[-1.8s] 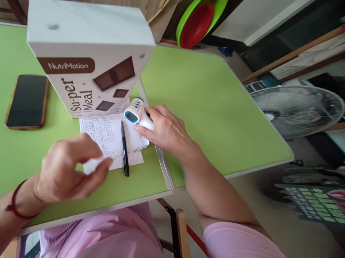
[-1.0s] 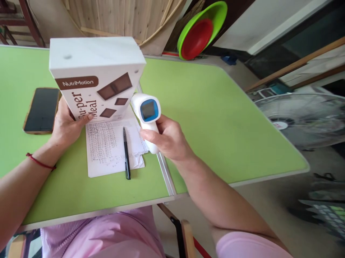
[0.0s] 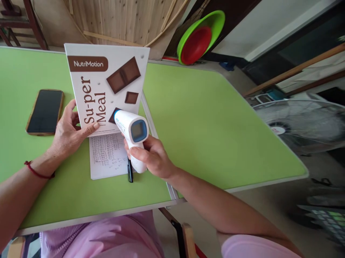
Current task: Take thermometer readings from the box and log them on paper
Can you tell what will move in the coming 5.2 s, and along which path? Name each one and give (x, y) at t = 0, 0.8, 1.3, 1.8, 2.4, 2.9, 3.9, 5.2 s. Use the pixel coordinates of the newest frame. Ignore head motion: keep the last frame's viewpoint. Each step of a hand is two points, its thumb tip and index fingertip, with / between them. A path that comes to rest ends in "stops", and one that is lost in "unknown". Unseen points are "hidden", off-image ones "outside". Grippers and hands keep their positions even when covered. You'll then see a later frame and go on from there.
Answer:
white NutriMotion Super Meal box: (106, 92) (106, 89) (106, 89) (106, 92) (109, 82) (108, 86) stops
white and blue infrared thermometer: (133, 134) (129, 137) (129, 135) (138, 136) (154, 129) (147, 123) (148, 129) (148, 129)
black pen: (130, 168) (130, 168) (130, 168) (130, 168) (130, 168) (130, 168) (180, 164) (157, 153)
left hand: (102, 126)/(88, 106) (105, 125)/(91, 106) (104, 125)/(89, 108) (99, 117)/(91, 114) (98, 118)/(86, 99) (84, 112)/(68, 104) (123, 238)/(134, 198) (123, 219)/(131, 195)
right hand: (128, 151)/(129, 148) (121, 158)/(123, 151) (121, 159)/(123, 151) (134, 155)/(132, 149) (145, 145)/(145, 138) (145, 133)/(152, 128) (143, 144)/(138, 138) (123, 152)/(125, 155)

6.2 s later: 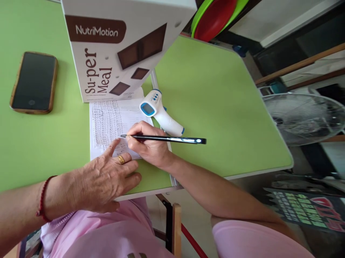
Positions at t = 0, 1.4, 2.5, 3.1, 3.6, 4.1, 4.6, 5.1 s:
white and blue infrared thermometer: (158, 111) (158, 111) (158, 111) (158, 111) (158, 111) (158, 111) (158, 111) (152, 106)
black pen: (163, 139) (167, 134) (165, 135) (166, 135) (165, 137) (169, 134) (139, 139) (112, 145)
left hand: (120, 203)/(130, 181) (120, 203)/(130, 180) (119, 204)/(130, 181) (119, 205)/(130, 180) (120, 205)/(130, 180) (119, 205)/(130, 180) (133, 170)/(135, 154) (103, 95)/(84, 59)
right hand: (126, 137)/(130, 141) (132, 134)/(136, 139) (130, 135)/(133, 140) (130, 135)/(134, 140) (130, 136)/(134, 141) (132, 134)/(136, 139) (140, 123)/(127, 119) (145, 117)/(155, 101)

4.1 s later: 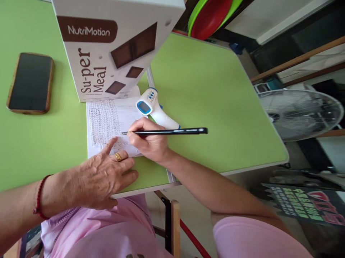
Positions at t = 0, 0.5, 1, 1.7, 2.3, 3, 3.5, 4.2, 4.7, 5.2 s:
white NutriMotion Super Meal box: (109, 47) (109, 47) (107, 45) (119, 54) (119, 49) (119, 49) (119, 50) (117, 55) (112, 34) (104, 45)
white and blue infrared thermometer: (155, 109) (155, 109) (149, 105) (164, 118) (141, 117) (141, 116) (141, 117) (156, 114) (149, 109) (149, 111)
black pen: (164, 132) (135, 137) (110, 143) stops
left hand: (118, 203)/(128, 178) (129, 167)/(131, 152) (99, 94)/(79, 59) (99, 93)/(94, 79) (103, 105)/(99, 86) (103, 106)/(99, 87) (104, 105)/(97, 85) (102, 108)/(93, 77) (100, 102)/(66, 50) (83, 94)/(62, 57)
right hand: (129, 132)/(133, 137) (136, 122)/(124, 118) (142, 116)/(152, 100) (151, 138)/(144, 132) (129, 134)/(126, 129) (132, 134)/(127, 133) (132, 135)/(127, 132) (138, 140)/(141, 129) (141, 122)/(151, 114) (120, 130)/(108, 126)

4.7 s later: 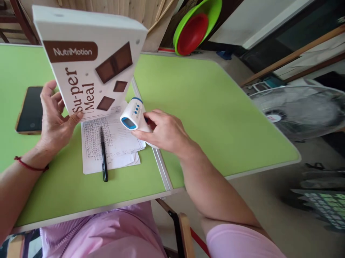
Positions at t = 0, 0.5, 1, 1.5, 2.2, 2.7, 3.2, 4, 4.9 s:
white NutriMotion Super Meal box: (94, 69) (90, 75) (93, 80) stops
black pen: (103, 154) (103, 154) (116, 138) (146, 134) (146, 145) (143, 146) (144, 145) (146, 144) (148, 144)
left hand: (90, 119)/(61, 83) (77, 113)/(58, 88) (125, 213)/(125, 216) (118, 198)/(129, 191) (116, 199)/(130, 190) stops
right hand: (132, 132)/(141, 125) (112, 141)/(101, 139) (124, 133)/(122, 132) (119, 140)/(121, 137) (114, 144)/(119, 148) (113, 146)/(117, 149) (114, 145)/(119, 149) (116, 144)/(121, 149) (118, 143)/(124, 148)

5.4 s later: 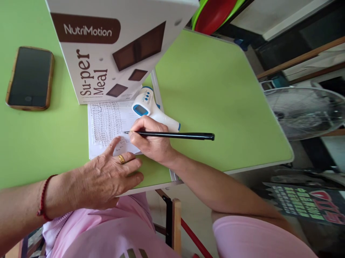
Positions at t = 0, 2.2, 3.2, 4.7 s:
white NutriMotion Super Meal box: (110, 48) (108, 38) (126, 59) (121, 54)
white and blue infrared thermometer: (152, 110) (152, 110) (150, 125) (155, 127)
black pen: (169, 135) (131, 140) hidden (133, 131)
left hand: (121, 187)/(137, 178) (97, 94)/(77, 47) (100, 99)/(91, 78) (105, 108)/(97, 78)
right hand: (130, 131)/(136, 136) (137, 118)/(123, 115) (142, 150)/(139, 144) (139, 149)/(137, 138)

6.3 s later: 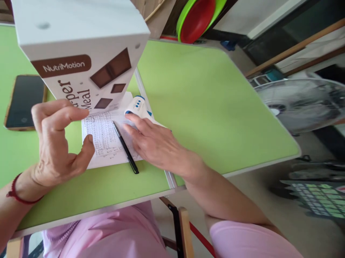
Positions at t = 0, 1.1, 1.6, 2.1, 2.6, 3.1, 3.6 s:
black pen: (126, 147) (154, 123) (180, 143) (158, 144) (163, 143) (166, 144) (161, 146)
handwritten paper log sheets: (110, 138) (117, 136) (114, 127) (106, 125) (106, 128) (105, 136) (105, 136)
left hand: (88, 136)/(86, 119) (113, 164)/(113, 133) (110, 155)/(109, 127) (112, 157)/(117, 142) (113, 166)/(119, 155) (118, 182)/(121, 168) (119, 185)/(123, 167)
right hand: (139, 136)/(126, 130) (146, 134)/(143, 107) (149, 135)/(136, 129) (128, 138)/(126, 134) (132, 136)/(128, 134) (124, 145)/(124, 146) (119, 148)/(125, 152)

